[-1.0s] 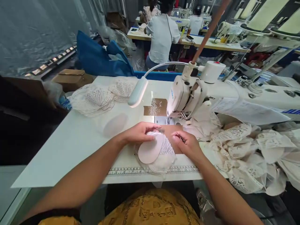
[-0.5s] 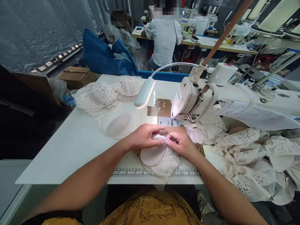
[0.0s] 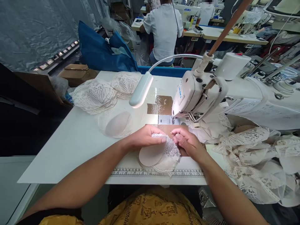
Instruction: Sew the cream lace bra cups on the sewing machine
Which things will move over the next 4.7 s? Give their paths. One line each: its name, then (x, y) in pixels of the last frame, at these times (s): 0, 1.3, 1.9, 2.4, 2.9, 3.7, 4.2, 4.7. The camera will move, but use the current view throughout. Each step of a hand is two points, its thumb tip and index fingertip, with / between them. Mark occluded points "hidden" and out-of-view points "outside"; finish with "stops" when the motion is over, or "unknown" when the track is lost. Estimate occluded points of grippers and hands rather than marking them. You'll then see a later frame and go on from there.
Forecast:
cream lace bra cup: (160, 155) (159, 161) (162, 161) (156, 163) (160, 165) (161, 166) (176, 161) (178, 168)
cream lace bra cup: (118, 124) (118, 124) (118, 124) (118, 124) (118, 124) (118, 124) (137, 146) (139, 152)
black thread snips: (175, 136) (167, 135) (177, 142) (173, 146) (172, 141) (173, 135) (179, 154) (162, 136)
left hand: (167, 141)/(168, 144) (169, 145)/(167, 148) (141, 142)/(143, 141) (157, 143)/(153, 148) (163, 145)/(166, 145) (162, 150)/(155, 156) (144, 128)/(145, 129) (149, 133)/(155, 129)
right hand: (176, 135)/(171, 136) (166, 140)/(165, 133) (173, 145)/(173, 148) (169, 150)/(169, 148) (171, 145)/(168, 139) (173, 138)/(171, 136) (185, 156)/(184, 159) (155, 140)/(156, 141)

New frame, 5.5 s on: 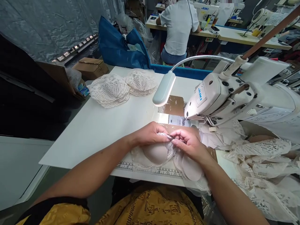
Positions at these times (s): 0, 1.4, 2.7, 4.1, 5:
cream lace bra cup: (190, 168) (190, 168) (190, 168) (127, 77) (141, 78)
cream lace bra cup: (155, 153) (156, 152) (154, 157) (84, 80) (110, 88)
black thread snips: (172, 137) (178, 137) (167, 140) (141, 73) (192, 165)
left hand: (171, 140)/(167, 143) (169, 141)/(169, 140) (172, 147)/(161, 149) (66, 55)/(71, 57) (176, 155)/(187, 143)
right hand: (172, 141)/(170, 137) (171, 139)/(168, 137) (169, 143)/(167, 142) (134, 73)/(131, 70) (199, 169)/(188, 161)

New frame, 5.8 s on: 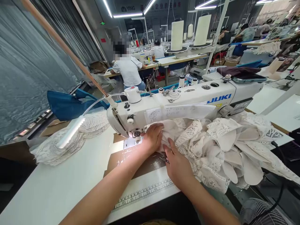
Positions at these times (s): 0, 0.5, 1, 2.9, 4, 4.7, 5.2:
black thread snips: hidden hidden (164, 164) (171, 162) stops
cream lace bra cup: (166, 133) (155, 183) (97, 198) (70, 188) stops
cream lace bra cup: hidden hidden hidden (94, 218) (113, 216) (111, 205) (106, 193)
left hand: (161, 132)/(165, 128) (120, 172)/(129, 165) (75, 171)/(85, 167) outside/(102, 217) outside (100, 217)/(107, 206) (111, 213)/(118, 184)
right hand: (170, 162)/(163, 146) (164, 158)/(161, 151) (155, 174)/(155, 162) outside (118, 220)/(119, 201) (120, 192)/(121, 198) (111, 196)/(113, 206)

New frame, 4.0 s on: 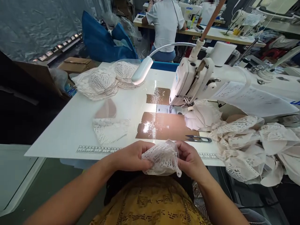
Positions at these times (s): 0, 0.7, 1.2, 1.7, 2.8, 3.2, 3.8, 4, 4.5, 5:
cream lace bra cup: (163, 158) (161, 150) (156, 140) (150, 156) (158, 155) (159, 152) (141, 111) (159, 108) (161, 124) (160, 115)
left hand: (157, 170)/(161, 164) (156, 155)/(157, 150) (162, 156)/(164, 137) (144, 162)/(147, 130) (157, 143)/(158, 147) (160, 142)/(162, 144) (137, 101)/(135, 107) (160, 113)/(158, 118) (168, 120)/(170, 122) (168, 115)/(170, 115)
right hand: (168, 163)/(166, 150) (171, 144)/(168, 149) (165, 144)/(165, 152) (157, 157)/(160, 157) (160, 141)/(163, 147) (163, 140)/(166, 145) (179, 127)/(176, 127) (182, 122)/(177, 124) (177, 126)/(171, 127) (178, 120)/(171, 119)

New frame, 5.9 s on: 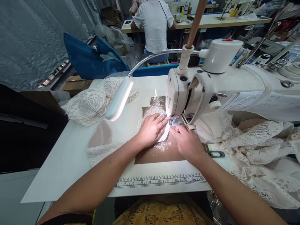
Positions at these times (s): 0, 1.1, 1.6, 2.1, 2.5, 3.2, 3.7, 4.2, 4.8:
cream lace bra cup: (157, 123) (129, 141) (135, 127) (130, 128) (127, 133) (124, 143) (111, 131) (113, 129) (117, 130)
left hand: (165, 128)/(169, 121) (101, 145)/(100, 139) (116, 133)/(119, 136) (119, 132)/(118, 136) (115, 131)/(120, 126) (111, 139)/(118, 143) (93, 123)/(100, 122) (97, 122)/(102, 119) (98, 124)/(103, 123)
right hand: (181, 137)/(170, 130) (147, 154)/(139, 146) (131, 140)/(127, 133) (128, 148)/(127, 132) (131, 134)/(128, 132) (125, 136)/(126, 134) (141, 116)/(125, 131) (133, 122)/(128, 134) (128, 133)/(130, 132)

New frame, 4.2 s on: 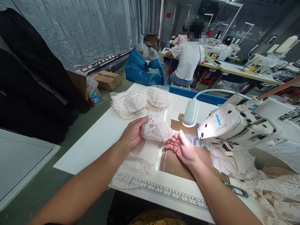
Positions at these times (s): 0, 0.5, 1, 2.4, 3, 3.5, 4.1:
cream lace bra cup: (158, 129) (161, 131) (165, 131) (163, 129) (189, 184) (188, 191) (200, 219)
left hand: (149, 119)/(149, 118) (152, 121)/(153, 121) (155, 126)/(157, 129) (154, 124)/(155, 120) outside/(190, 209) (187, 178)/(185, 160) (200, 186)/(192, 179)
right hand: (179, 130)/(168, 138) (171, 137)/(167, 137) (174, 132)/(172, 130) (181, 127)/(174, 136) (216, 182)/(202, 168) (213, 201)/(205, 184) (210, 199)/(204, 198)

